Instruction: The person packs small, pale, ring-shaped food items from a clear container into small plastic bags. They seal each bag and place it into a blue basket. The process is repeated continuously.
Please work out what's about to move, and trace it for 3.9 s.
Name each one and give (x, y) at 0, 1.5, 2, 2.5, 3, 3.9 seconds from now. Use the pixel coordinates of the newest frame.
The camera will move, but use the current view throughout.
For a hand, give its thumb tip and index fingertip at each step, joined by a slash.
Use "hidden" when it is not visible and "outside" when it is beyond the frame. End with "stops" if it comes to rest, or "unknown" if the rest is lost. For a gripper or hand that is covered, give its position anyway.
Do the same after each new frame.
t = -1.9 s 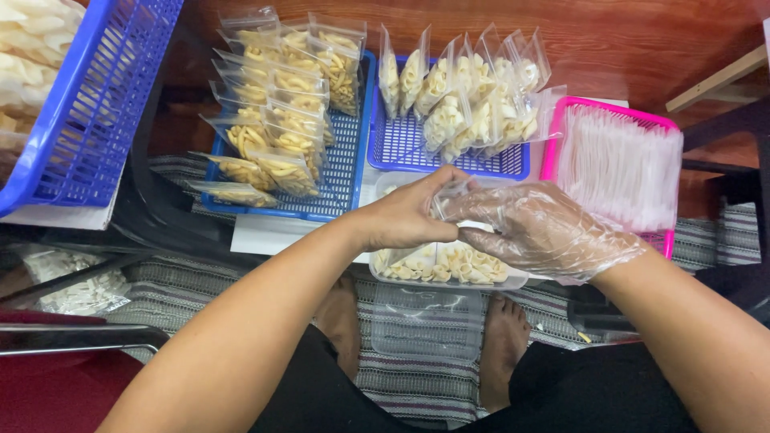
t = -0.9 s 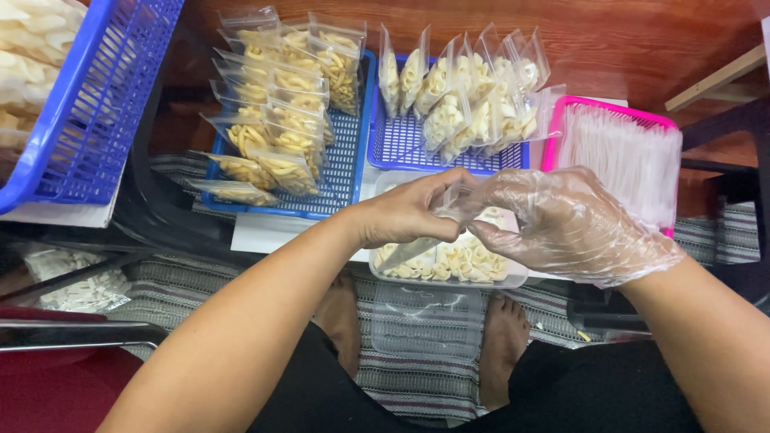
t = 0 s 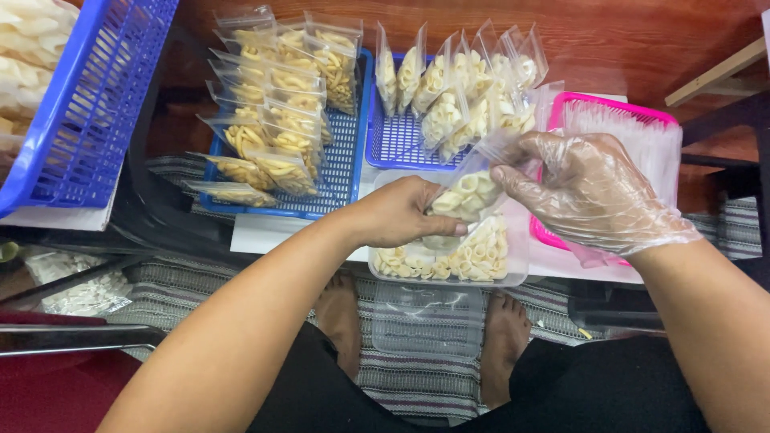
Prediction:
small clear zip bag of pale rings: (467, 198) (443, 243) (435, 260) (438, 243) (420, 216) (420, 191)
left hand: (466, 231)/(448, 230) (494, 181)/(489, 234) (502, 204)/(502, 225) (497, 202)/(504, 208) (463, 202)/(469, 172) (430, 217)/(441, 164)
right hand: (502, 174)/(516, 171) (470, 206)/(452, 207) (473, 251)/(528, 256) (488, 223)/(486, 227) (493, 174)/(482, 146) (422, 254)/(415, 231)

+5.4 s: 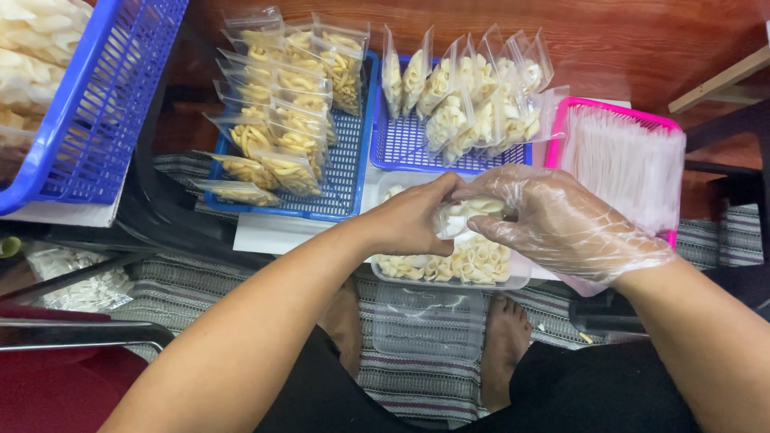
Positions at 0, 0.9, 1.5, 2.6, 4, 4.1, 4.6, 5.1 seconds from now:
small clear zip bag of pale rings: (452, 223) (454, 223) (458, 221) (450, 222) (425, 243) (426, 249) (460, 207) (463, 205)
handful of pale ring snacks: (482, 207) (486, 203) (491, 201) (467, 213) hidden hidden hidden hidden
left hand: (450, 252)/(458, 207) (452, 252)/(467, 201) (453, 251)/(464, 210) (456, 237)/(470, 223) (460, 228)/(475, 193) (467, 231)/(492, 168) (471, 239)/(489, 203) (480, 235)/(480, 184)
right hand: (476, 220)/(457, 192) (467, 212)/(453, 188) (479, 208)/(465, 190) (473, 213)/(467, 197) (482, 222)/(460, 195) (478, 219)/(459, 201) (493, 200)/(487, 176) (495, 204)/(497, 178)

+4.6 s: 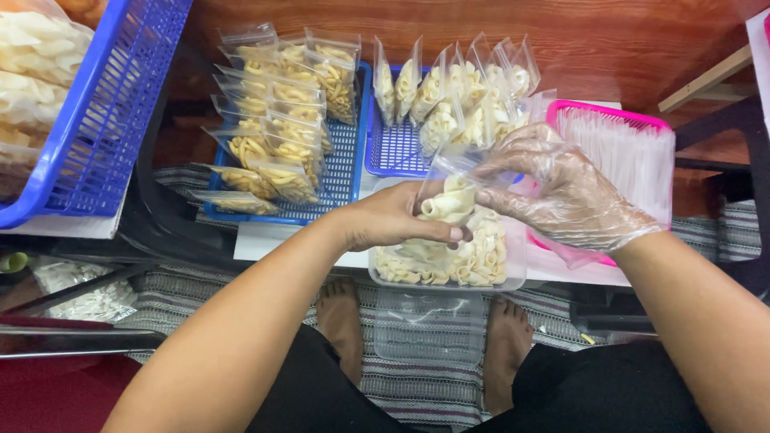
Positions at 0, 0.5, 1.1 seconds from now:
left hand: (460, 237)/(478, 203) (468, 233)/(469, 185) (474, 237)/(479, 191)
right hand: (481, 200)/(474, 177) (482, 203)/(483, 178) (478, 211)/(451, 196)

